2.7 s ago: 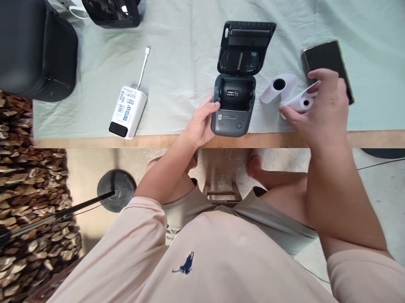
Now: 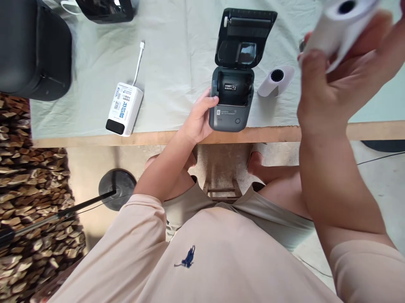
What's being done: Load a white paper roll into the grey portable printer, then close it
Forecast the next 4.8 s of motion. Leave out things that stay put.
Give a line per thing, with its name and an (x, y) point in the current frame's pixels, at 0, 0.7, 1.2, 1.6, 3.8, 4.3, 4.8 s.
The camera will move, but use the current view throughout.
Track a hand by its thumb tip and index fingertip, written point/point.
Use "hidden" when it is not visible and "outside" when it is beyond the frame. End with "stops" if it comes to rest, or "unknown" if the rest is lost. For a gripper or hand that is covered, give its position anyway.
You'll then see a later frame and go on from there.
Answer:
thick white paper roll with small core: (339, 27) (233, 94) (228, 93) (237, 103) (228, 122) stops
left hand: (220, 92)/(225, 92) (226, 95)/(226, 90) (226, 97)/(221, 93) (231, 120)/(227, 88) (208, 93)/(219, 91) (204, 95)/(215, 94) (204, 95)/(220, 88)
right hand: (301, 58)/outside (241, 90)/(239, 98) (228, 106)/(226, 111) unknown

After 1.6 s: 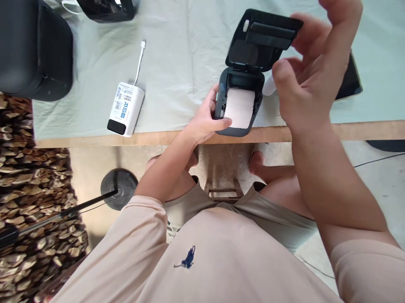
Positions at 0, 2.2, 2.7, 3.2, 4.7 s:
thick white paper roll with small core: (240, 103) (230, 122) (231, 119) (231, 120) (241, 103)
left hand: (234, 120)/(230, 87) (210, 92)/(221, 90) (206, 94)/(217, 93) (206, 94)/(222, 87) (226, 96)/(230, 93)

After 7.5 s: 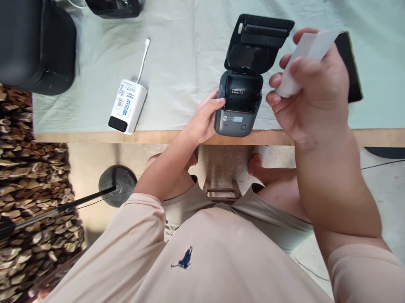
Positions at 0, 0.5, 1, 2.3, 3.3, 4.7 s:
thin white paper roll with wide black core: (302, 62) (250, 81) (252, 89) (243, 107) (237, 127) (245, 101)
left hand: (228, 94)/(233, 93) (226, 94)/(232, 93) (226, 96)/(235, 93) (231, 107)/(235, 89) (232, 104)/(237, 95) (230, 107)/(237, 81)
right hand: (283, 69)/(287, 43) (251, 106)/(245, 73) (252, 102)/(243, 84) (264, 57)/(265, 38) (240, 116)/(250, 76) unknown

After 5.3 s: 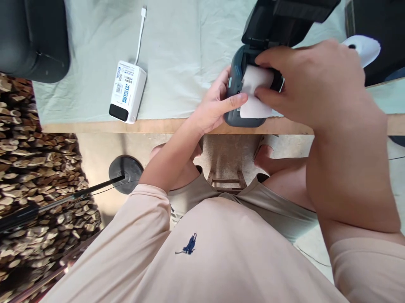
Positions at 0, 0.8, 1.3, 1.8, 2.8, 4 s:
grey portable printer: (250, 82) (242, 73) (243, 74) (244, 74) (246, 75) (250, 76)
thick white paper roll with small core: (362, 50) (362, 50) (362, 50) (362, 50) (289, 33) (249, 83)
thin white paper roll with wide black core: (257, 86) (329, 34) (302, 75) (282, 83) stops
left hand: (238, 95)/(249, 66) (226, 64)/(246, 69) (224, 64)/(246, 69) (227, 65)/(247, 66) (233, 67)/(241, 67) (243, 95)/(242, 64)
right hand: (256, 92)/(257, 73) (316, 46)/(308, 14) (273, 92)/(288, 71) (298, 88)/(339, 25) (294, 54)/(286, 1) (281, 32)/outside

